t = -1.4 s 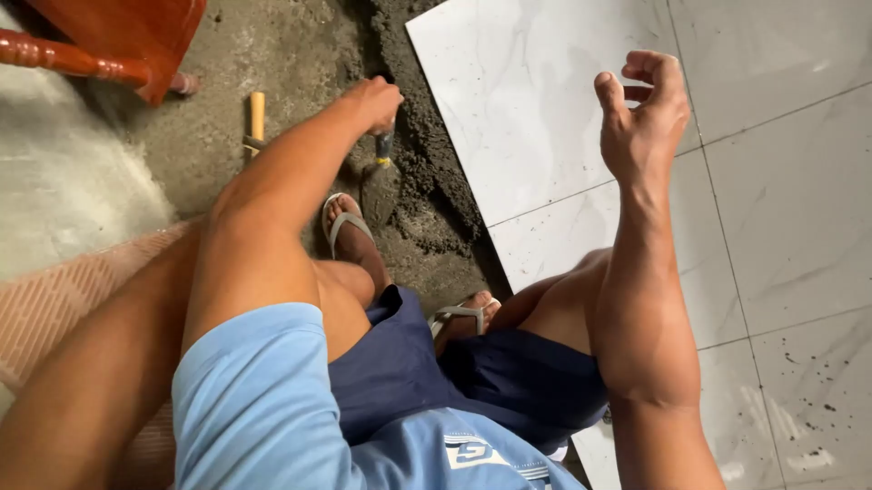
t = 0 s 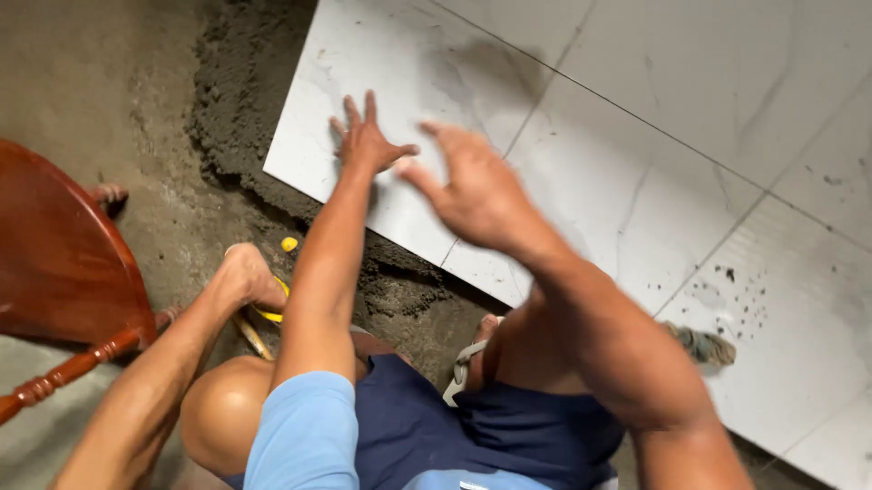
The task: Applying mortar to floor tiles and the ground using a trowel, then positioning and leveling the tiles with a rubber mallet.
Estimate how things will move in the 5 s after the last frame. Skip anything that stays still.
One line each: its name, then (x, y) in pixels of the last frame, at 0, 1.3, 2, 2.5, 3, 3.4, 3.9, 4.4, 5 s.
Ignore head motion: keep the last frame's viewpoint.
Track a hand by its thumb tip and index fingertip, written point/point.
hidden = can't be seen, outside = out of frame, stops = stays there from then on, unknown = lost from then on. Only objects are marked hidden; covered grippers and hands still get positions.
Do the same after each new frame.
rubber mallet with wooden handle: (253, 339) (253, 339) (253, 339) (253, 339) (233, 335) (203, 252) (351, 129) (360, 79) (358, 74)
left hand: (419, 150)/(366, 92) (424, 153)/(372, 92) (431, 70)/(415, 37) (185, 282)/(161, 295) (257, 342)/(250, 347) (223, 254)/(230, 223) (292, 158)/(285, 130) (330, 168)/(337, 86) (334, 169)/(342, 86)
right hand: (401, 168)/(420, 123) outside (437, 83)/(418, 92) (365, 201)/(365, 175) (339, 236)/(335, 201) (264, 297)/(240, 236) (364, 170)/(375, 190) (366, 121)/(362, 141) (359, 113)/(359, 141)

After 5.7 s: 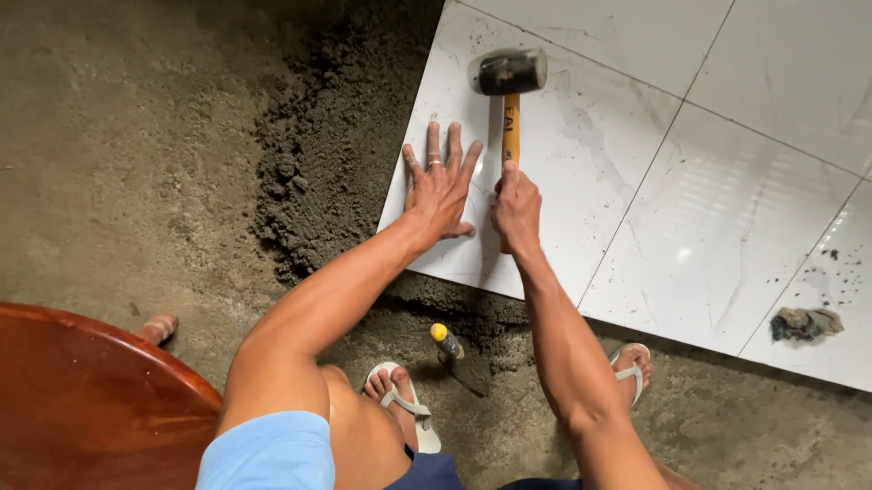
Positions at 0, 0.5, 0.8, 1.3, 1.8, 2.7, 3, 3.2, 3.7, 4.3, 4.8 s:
rubber mallet with wooden handle: (511, 129) (509, 129) (511, 130) (510, 141) (497, 125) (591, 257) (605, 273) (629, 284) (692, 330) (606, 207) (551, 149)
left hand: (470, 237)/(475, 147) (469, 235)/(474, 146) (470, 237)/(474, 147) (471, 237)/(475, 146) (469, 235)/(477, 147) (527, 116)/(510, 61) unknown
right hand: (515, 163)/(495, 195) (506, 160)/(490, 191) (513, 162)/(494, 193) (507, 169)/(498, 199) (492, 161)/(494, 186) (572, 298)/(540, 304) (574, 310)/(538, 309) (595, 323)/(550, 313) (663, 361)/(614, 332) (573, 245)/(550, 253) (531, 190)/(526, 201)

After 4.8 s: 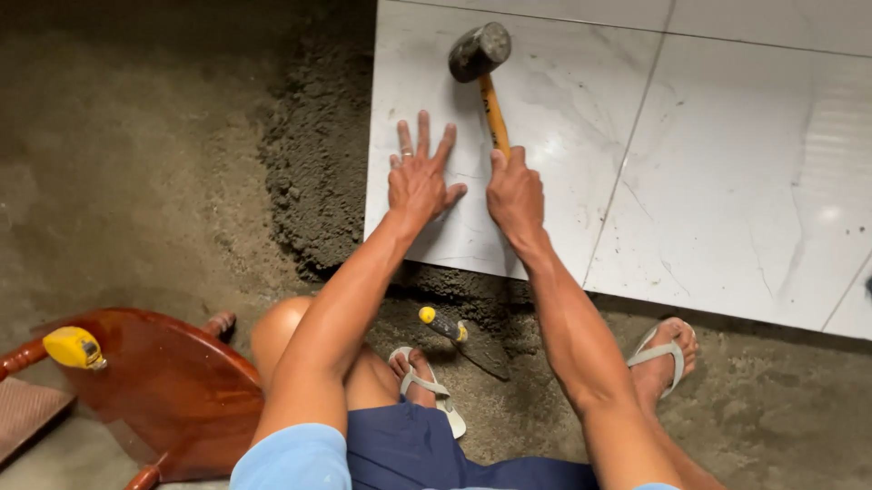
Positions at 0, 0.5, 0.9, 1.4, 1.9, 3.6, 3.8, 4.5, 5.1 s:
rubber mallet with wooden handle: (493, 109) (486, 119) (481, 109) (483, 103) (503, 113) (686, 438) (698, 454) (660, 425) (658, 425)
left hand: (465, 192)/(452, 127) (463, 189)/(450, 124) (462, 190)/(449, 125) (460, 190)/(447, 126) (458, 181)/(451, 127) (394, 197)/(366, 160) (401, 217)/(383, 176) (549, 301)/(574, 294) (350, 255)/(338, 229)
right hand: (488, 155)/(495, 168) (484, 157)/(496, 174) (477, 147)/(490, 165) (481, 144)/(491, 163) (496, 154)/(505, 174) outside outside (639, 434)/(643, 450) (670, 408)/(667, 386)

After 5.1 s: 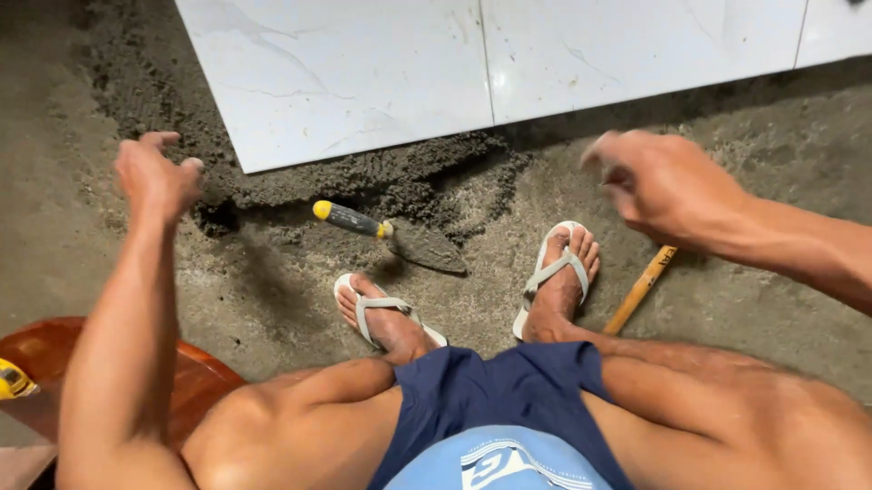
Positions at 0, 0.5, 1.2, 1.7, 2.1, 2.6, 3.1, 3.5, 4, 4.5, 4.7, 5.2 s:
white marble-look tile with ribbed brown back: (341, 48) (341, 48) (341, 48) (305, 34) (301, 24) (304, 38) (300, 40) (306, 42) (297, 31) (278, 5) outside (40, 14)
left hand: (200, 160)/(175, 134) (294, 204)/(278, 179) (197, 107)/(186, 84) (218, 112)/(204, 86) (228, 104)/(209, 93) (214, 113)/(223, 97) (217, 126)/(210, 104) (224, 114)/(209, 104) (190, 72)/(198, 98) (166, 60)/(212, 100) (150, 71)/(165, 119) outside/(28, 125)
right hand: (600, 188)/(589, 164) (257, 156)/(202, 164) (470, 138)/(481, 129) (473, 127)/(475, 132) (480, 124)/(470, 129) (467, 131)/(477, 134) (466, 136)/(477, 122) (462, 137)/(475, 124) (497, 103)/(477, 125) (488, 65)/(478, 83) (468, 75)/(477, 112) (149, 272)/(208, 189)

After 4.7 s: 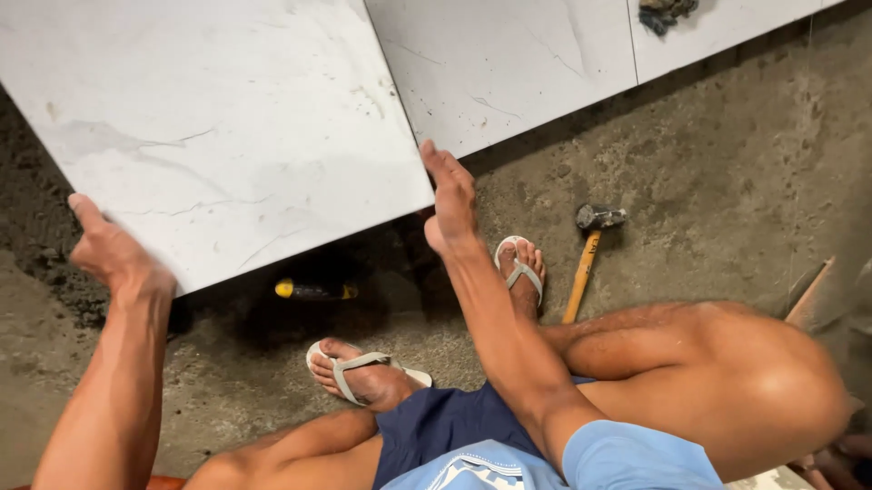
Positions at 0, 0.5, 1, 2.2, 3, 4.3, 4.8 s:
white marble-look tile with ribbed brown back: (204, 102) (31, 176) (5, 297) (52, 434) outside (832, 281) outside
left hand: (72, 196)/(99, 242) outside outside unknown
right hand: (421, 145)/(429, 171) (267, 413)/(276, 318) outside outside/(172, 469) (294, 230)/(246, 205) outside unknown

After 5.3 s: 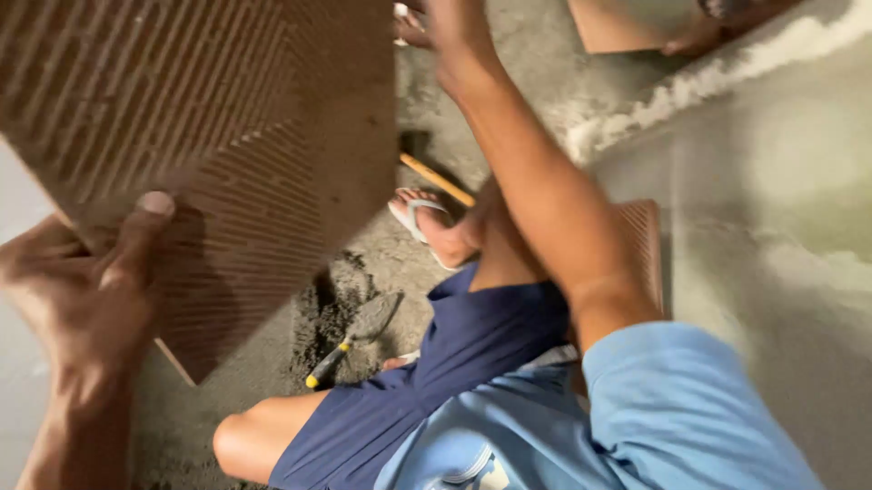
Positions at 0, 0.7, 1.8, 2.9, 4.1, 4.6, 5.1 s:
trowel with black and yellow handle: (345, 347) (345, 347) (345, 347) (345, 347) (432, 61) (502, 77) (511, 102)
white marble-look tile with ribbed brown back: (238, 136) (221, 204) (234, 216) (187, 332) hidden hidden outside
left hand: (156, 195)/(152, 205) (129, 288)/(136, 294) (173, 327)/(161, 361) (53, 400)/(7, 436) unknown

